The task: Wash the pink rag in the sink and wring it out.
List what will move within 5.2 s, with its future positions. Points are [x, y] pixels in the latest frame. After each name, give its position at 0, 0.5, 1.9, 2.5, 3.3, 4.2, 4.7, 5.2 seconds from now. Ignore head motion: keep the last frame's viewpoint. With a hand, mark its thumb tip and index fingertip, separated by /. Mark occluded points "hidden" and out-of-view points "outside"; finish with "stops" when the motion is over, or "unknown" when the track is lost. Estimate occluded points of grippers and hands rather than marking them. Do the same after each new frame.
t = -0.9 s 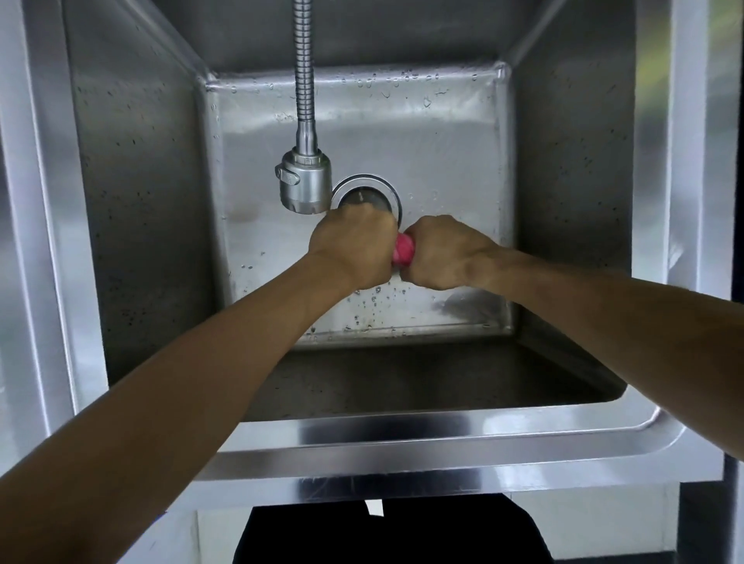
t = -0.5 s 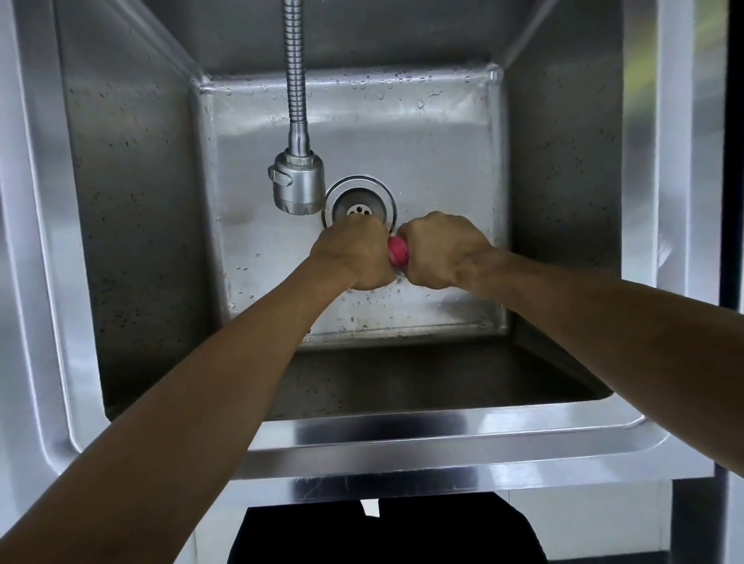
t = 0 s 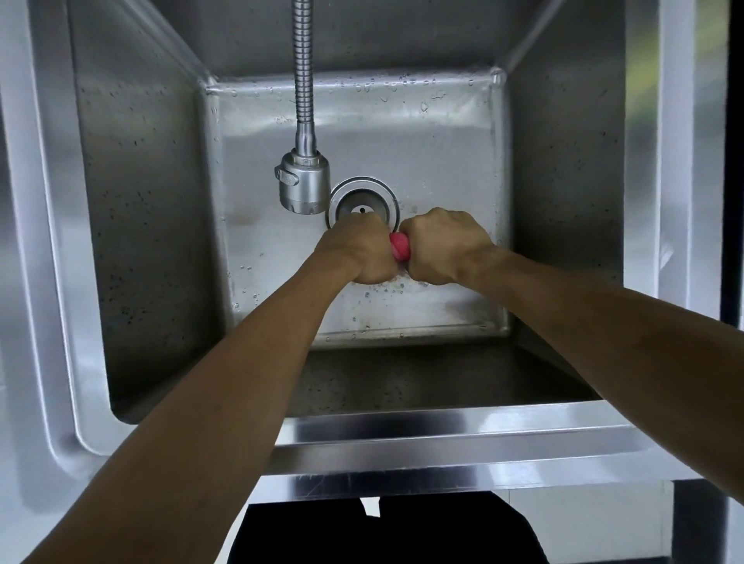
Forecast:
pink rag: [400, 247] [396, 257] [387, 244] [388, 242] [402, 227] [429, 234] [453, 247] [411, 212]
left hand: [390, 266]/[378, 261] [393, 295]/[381, 287] [371, 261]/[361, 257] [374, 263]/[362, 261] [418, 255]/[392, 232] [367, 231]/[355, 220] [409, 270]/[415, 191] [356, 222]/[360, 190]
right hand: [407, 256]/[408, 247] [404, 283]/[404, 256] [401, 254]/[396, 245] [403, 248]/[396, 234] [407, 191]/[404, 219] [419, 242]/[433, 225] [449, 266]/[460, 252] [487, 222]/[479, 197]

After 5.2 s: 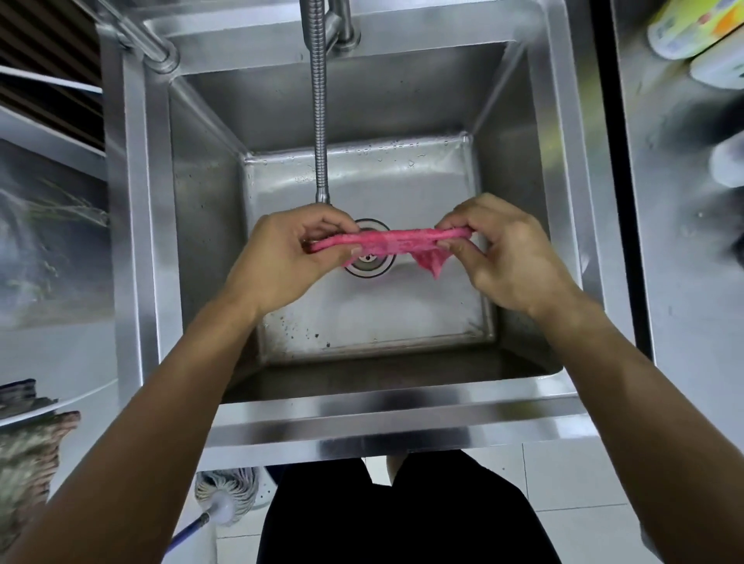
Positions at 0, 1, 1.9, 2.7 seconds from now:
pink rag: [395, 243] outside outside outside
left hand: [358, 251]/[360, 230] outside [714, 501]/[727, 463] [737, 543]/[723, 528]
right hand: [449, 246]/[442, 230] outside outside outside

